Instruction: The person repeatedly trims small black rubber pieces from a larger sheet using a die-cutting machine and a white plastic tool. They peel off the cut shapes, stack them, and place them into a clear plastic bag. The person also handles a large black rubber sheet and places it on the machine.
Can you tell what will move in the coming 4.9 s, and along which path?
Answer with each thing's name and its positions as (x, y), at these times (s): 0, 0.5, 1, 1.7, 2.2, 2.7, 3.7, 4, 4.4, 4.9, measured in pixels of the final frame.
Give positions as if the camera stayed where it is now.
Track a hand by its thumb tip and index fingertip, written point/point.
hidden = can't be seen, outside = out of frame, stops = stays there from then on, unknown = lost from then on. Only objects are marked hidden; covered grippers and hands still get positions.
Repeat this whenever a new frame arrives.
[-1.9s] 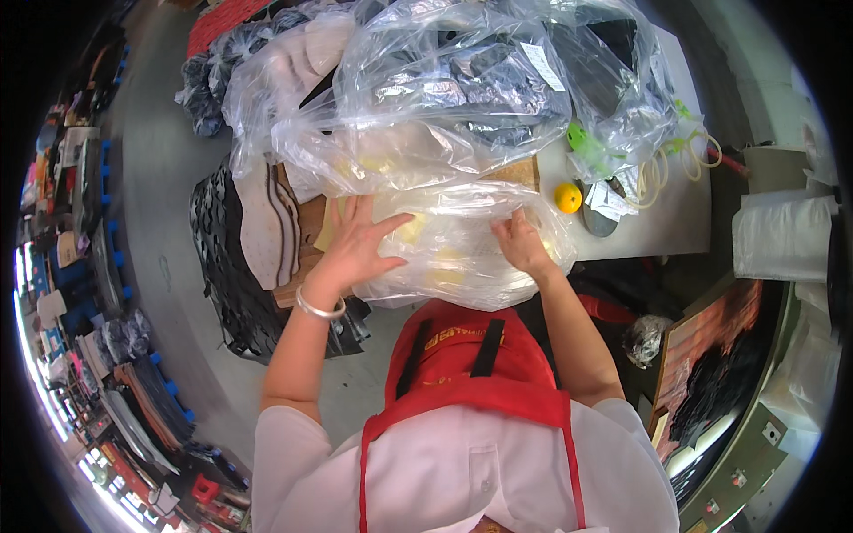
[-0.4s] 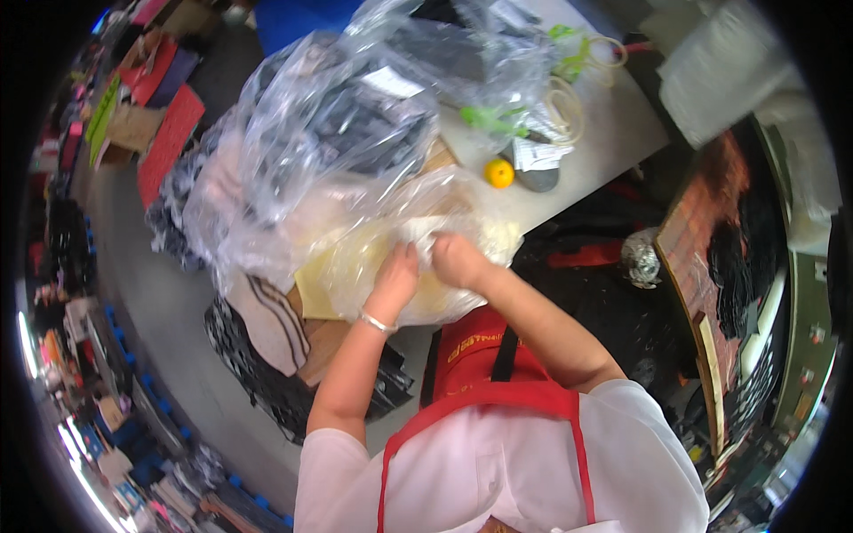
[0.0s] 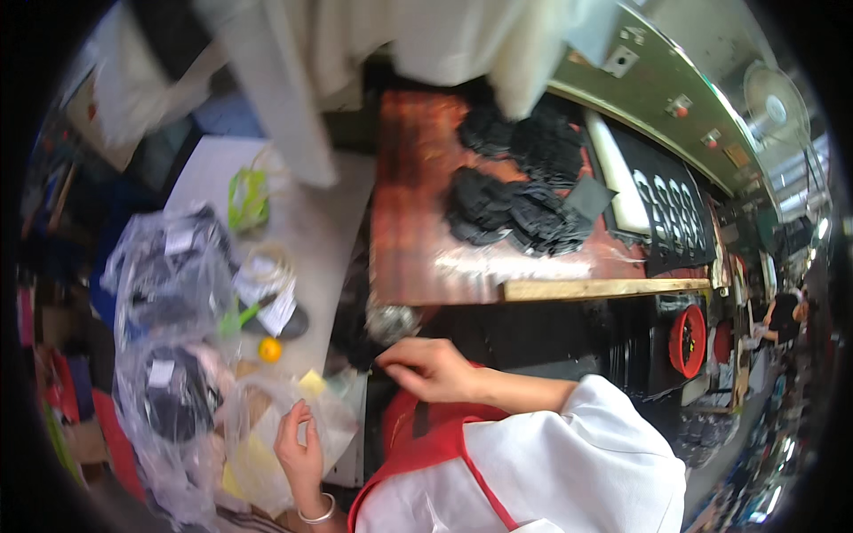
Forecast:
stack of black rubber cutouts: (513, 213) (530, 208) (530, 199) (272, 365) (251, 471) (273, 436) hidden hidden hidden hidden
stack of black rubber cutouts: (546, 144) (546, 144) (546, 144) (546, 144) (546, 144) (546, 144) (546, 144) (546, 144) (546, 144) (547, 180)
rectangular black rubber scrap: (586, 203) (586, 203) (586, 203) (586, 203) (586, 203) (580, 205) (568, 209) (605, 217) (704, 120) (687, 79)
left hand: (316, 420)/(306, 399) (556, 264)/(574, 225) (562, 240)/(569, 201) (292, 419)/(207, 413) (296, 457)/(261, 456) (306, 405)/(282, 395) (561, 158)/(563, 126) (557, 125)/(545, 107) (564, 116)/(555, 108) (564, 152)/(550, 134)
right hand: (398, 371)/(389, 362) (591, 255)/(589, 247) (605, 235)/(598, 217) (524, 215)/(501, 194) (404, 275)/(389, 249) (438, 304)/(427, 289) (577, 204)/(580, 180) (603, 207)/(603, 187) (728, 153)/(725, 143) (741, 37)/(738, 29)

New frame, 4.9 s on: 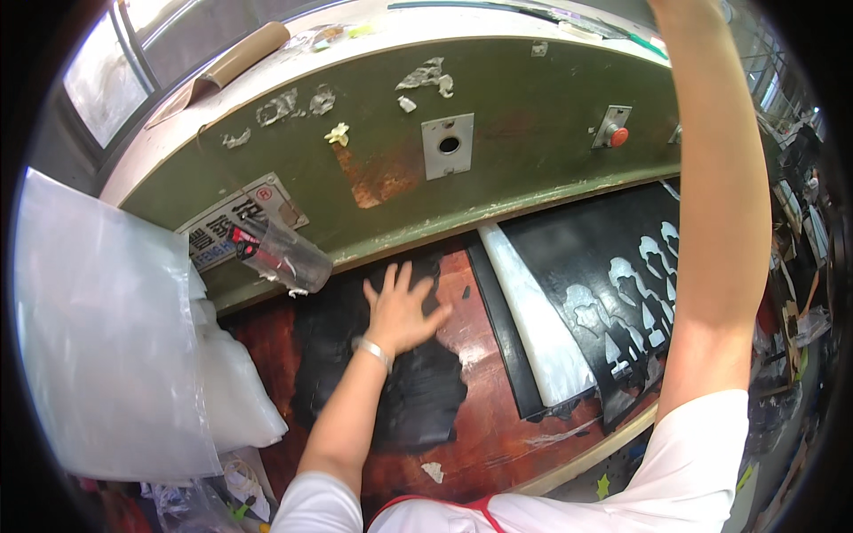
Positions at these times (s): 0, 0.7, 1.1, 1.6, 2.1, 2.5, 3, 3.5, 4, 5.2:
stack of black rubber cutouts: (416, 386) (412, 416) (413, 408) (399, 401) (351, 449) outside outside outside outside outside
rectangular black rubber scrap: (594, 94) (520, 20) hidden hidden hidden hidden hidden hidden hidden hidden
left hand: (448, 312)/(429, 283) (442, 355)/(430, 316) (429, 481)/(424, 432) (432, 454)/(440, 432) (401, 452)/(358, 426) outside unknown

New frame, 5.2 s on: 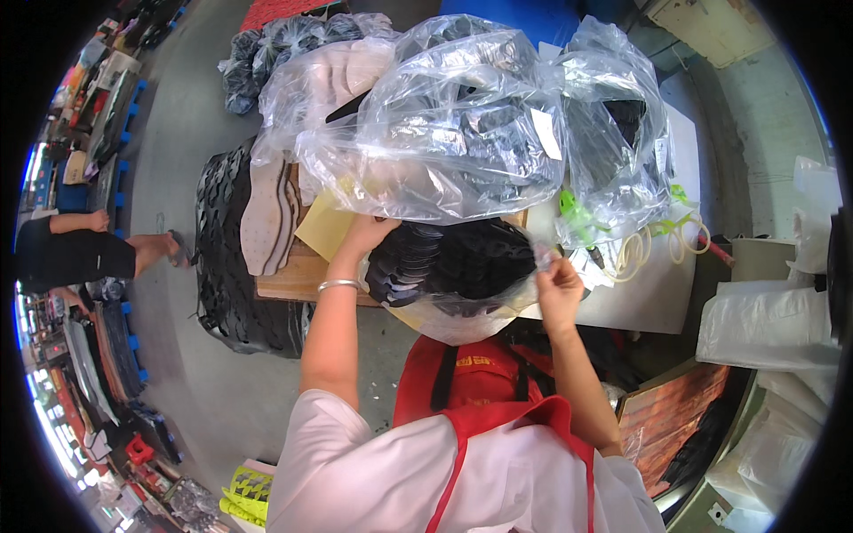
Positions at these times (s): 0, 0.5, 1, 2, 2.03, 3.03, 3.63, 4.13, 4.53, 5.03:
clear plastic bag: (453, 277) (458, 281) (460, 280) (455, 262) (452, 261) (483, 294) stops
left hand: (398, 216)/(394, 199) (382, 206)/(376, 194) (368, 202)/(357, 192) (394, 323)/(406, 306) (394, 324)/(407, 307) (406, 325)/(405, 321) (470, 330)/(495, 308) (610, 396)/(631, 393) (644, 434)/(659, 433) (676, 443)/(686, 441)
right hand: (537, 272)/(545, 276) (585, 288)/(586, 254) (592, 304)/(600, 265) (453, 325)/(451, 301) (445, 324)/(444, 298) (579, 311)/(579, 304) (590, 369)/(601, 360) (664, 464)/(676, 470) (678, 454)/(677, 457) (652, 459)/(663, 461)

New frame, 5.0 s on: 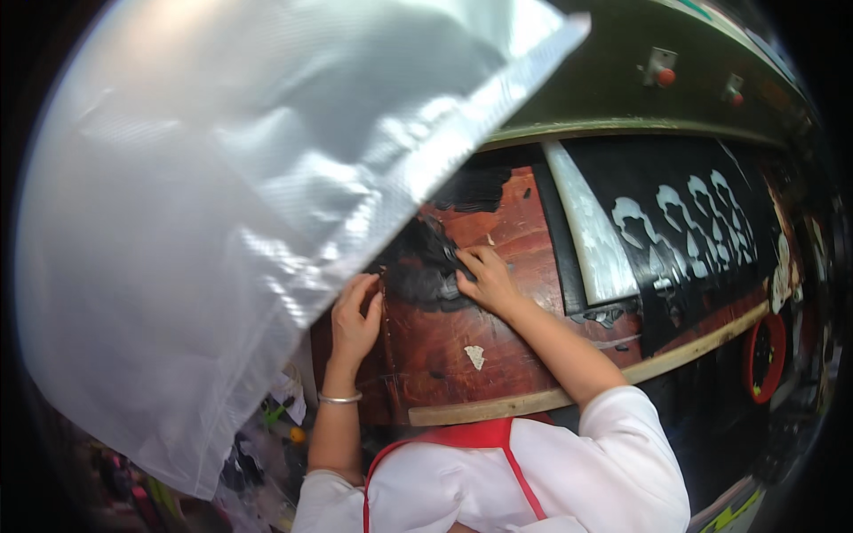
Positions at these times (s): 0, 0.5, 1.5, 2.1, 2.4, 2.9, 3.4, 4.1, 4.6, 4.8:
stack of black rubber cutouts: (424, 266) (429, 300) (433, 374) (307, 400) (219, 472) (263, 491) (278, 489) (299, 479) stops
left hand: (375, 297)/(373, 278) (411, 239)/(408, 241) (410, 396)/(393, 374) (293, 442)/(279, 414) (237, 505)/(216, 494) (272, 523)/(262, 509) (275, 520)/(262, 503) (283, 518)/(259, 508) (278, 521)/(246, 506) (257, 505)/(240, 496)
right hand: (459, 274)/(460, 251) (474, 309)/(498, 269) (504, 357)/(497, 332) (369, 365)/(331, 308) (230, 430)/(206, 420) (273, 464)/(270, 459) (297, 463)/(299, 458) (255, 442)/(233, 424) (271, 469)/(250, 461) (264, 467)/(252, 459)

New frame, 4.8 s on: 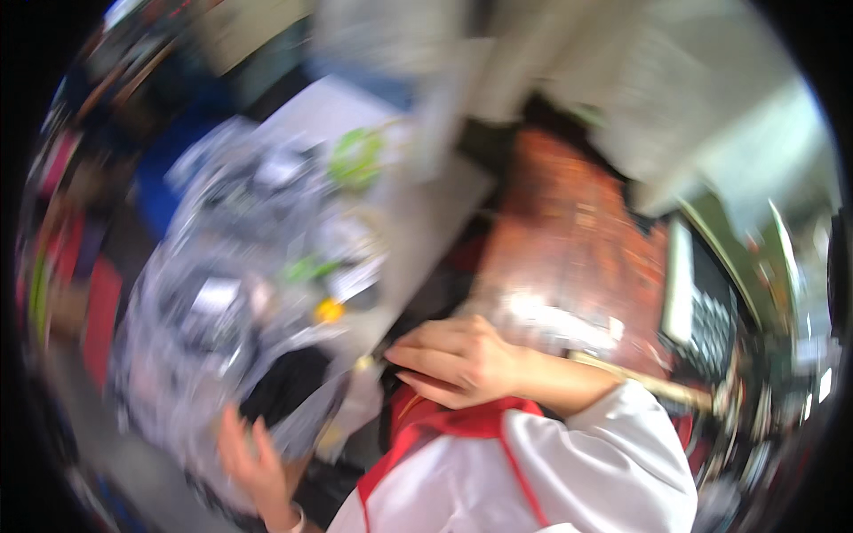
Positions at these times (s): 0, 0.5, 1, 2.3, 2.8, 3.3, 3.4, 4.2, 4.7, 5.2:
stack of black rubber cutouts: (641, 208) (641, 208) (641, 208) (605, 210) (611, 228) (587, 329) (577, 333) (275, 503) (283, 433) (278, 383)
left hand: (257, 425)/(231, 405) (555, 298)/(564, 281) (571, 295)/(575, 279) (600, 242)/(572, 231) (588, 248)/(584, 248) (590, 382)/(547, 348) (579, 398)/(537, 359) outside/(276, 516) (283, 485)/(273, 438) (246, 399)/(261, 388)
right hand: (412, 375)/(398, 356) (649, 218)/(663, 216) (640, 180)/(644, 175) (596, 246)/(599, 237) (613, 249)/(578, 257) (596, 281)/(564, 281) (598, 283)/(562, 280) (283, 443)/(272, 445) (324, 369)/(303, 376) (306, 341)/(290, 344)

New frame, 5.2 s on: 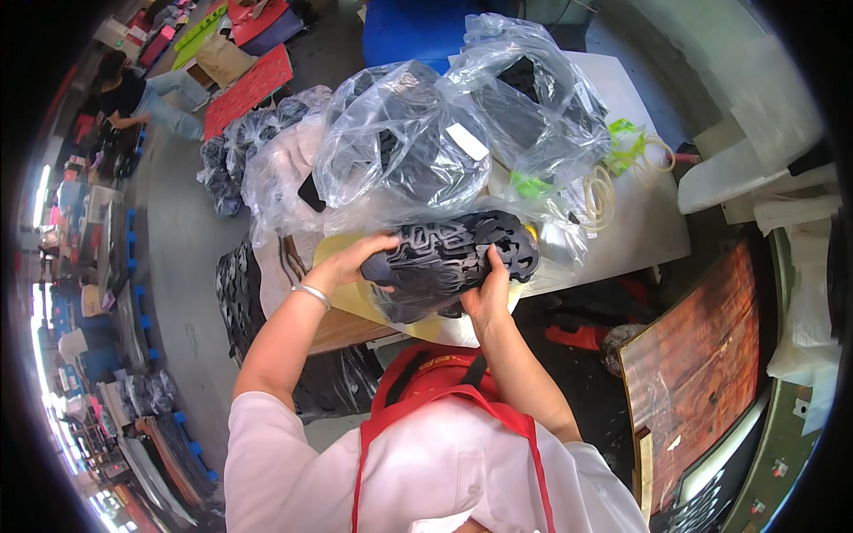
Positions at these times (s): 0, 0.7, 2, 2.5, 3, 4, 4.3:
clear plastic bag: (440, 266) (423, 278) (458, 278) (448, 297) (435, 280) (508, 313) (516, 314)
labeled clear bag of black pieces: (404, 144) (404, 144) (404, 144) (404, 144) (404, 144) (399, 143) (398, 121)
left hand: (395, 244)/(409, 246) (342, 292)/(337, 293) (433, 329)/(425, 286) (434, 346)/(430, 312) (387, 313)/(371, 299) (274, 94)/(300, 94) (227, 18)/(267, 27)
right hand: (489, 243)/(471, 233) (459, 248)/(471, 244) (422, 406)/(455, 283) (465, 357)/(520, 275) (452, 265)/(445, 277) (534, 326)/(524, 345) (588, 315)/(548, 341)

